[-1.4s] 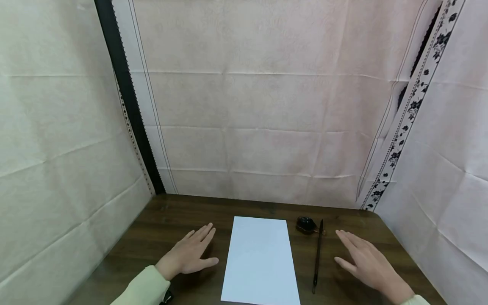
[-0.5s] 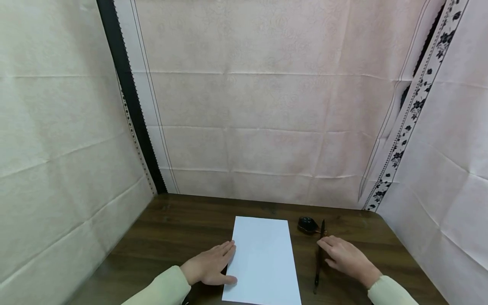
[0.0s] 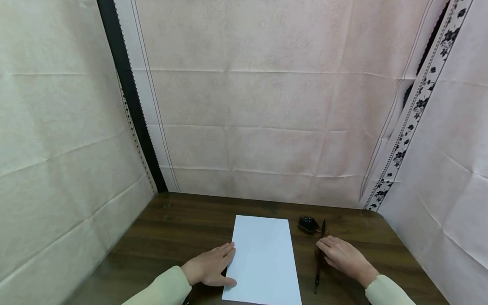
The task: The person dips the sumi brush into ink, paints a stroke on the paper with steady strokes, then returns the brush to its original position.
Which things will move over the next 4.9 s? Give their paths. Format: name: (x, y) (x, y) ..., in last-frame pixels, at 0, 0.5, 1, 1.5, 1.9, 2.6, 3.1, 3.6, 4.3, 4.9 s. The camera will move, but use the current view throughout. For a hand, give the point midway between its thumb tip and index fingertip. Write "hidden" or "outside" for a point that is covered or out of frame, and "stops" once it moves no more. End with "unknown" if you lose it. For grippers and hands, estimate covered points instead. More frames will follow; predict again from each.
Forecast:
dark sumi brush: (319, 255) (320, 255) (321, 256) (319, 252) (317, 243) (321, 224) (333, 200) (335, 189) (330, 187) (330, 196)
right hand: (319, 250) (320, 250) (319, 251) (317, 248) (315, 241) (317, 224) (327, 205) (329, 193) (323, 191) (323, 199)

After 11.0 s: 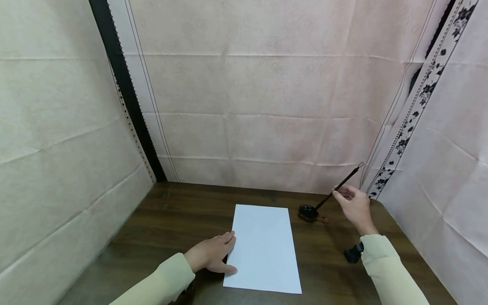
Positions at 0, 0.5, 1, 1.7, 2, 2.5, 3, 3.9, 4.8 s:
dark sumi brush: (337, 188) (340, 192) (338, 188) (339, 193) (340, 191) (337, 190) (340, 190) (327, 171) (273, 188)
right hand: (332, 190) (336, 194) (333, 190) (334, 195) (334, 193) (332, 193) (336, 192) (318, 176) (266, 195)

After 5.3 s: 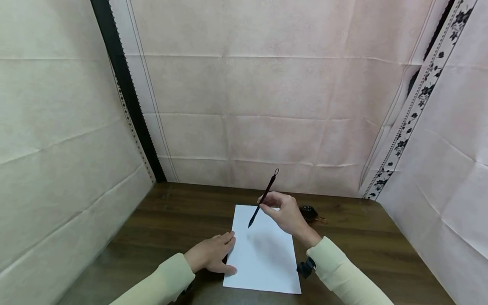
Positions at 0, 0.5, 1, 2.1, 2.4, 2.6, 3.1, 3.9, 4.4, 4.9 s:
dark sumi brush: (263, 198) (261, 207) (261, 211) (269, 209) (272, 209) (275, 209) (281, 210) (288, 209) (291, 205) (305, 193)
right hand: (257, 205) (256, 213) (255, 217) (263, 216) (267, 215) (269, 216) (275, 216) (283, 216) (286, 211) (300, 199)

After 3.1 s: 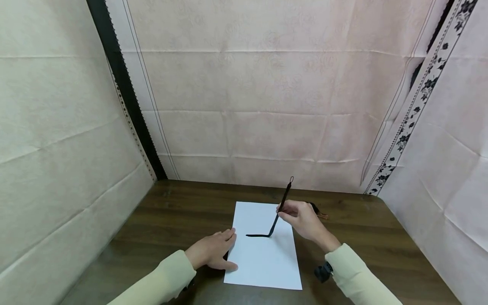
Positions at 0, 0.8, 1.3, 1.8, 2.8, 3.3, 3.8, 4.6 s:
dark sumi brush: (281, 207) (289, 206) (291, 202) (305, 189) (332, 179) (320, 209) (318, 222) (318, 236)
right hand: (275, 213) (283, 213) (286, 208) (300, 196) (328, 186) (320, 207) (319, 219) (317, 231)

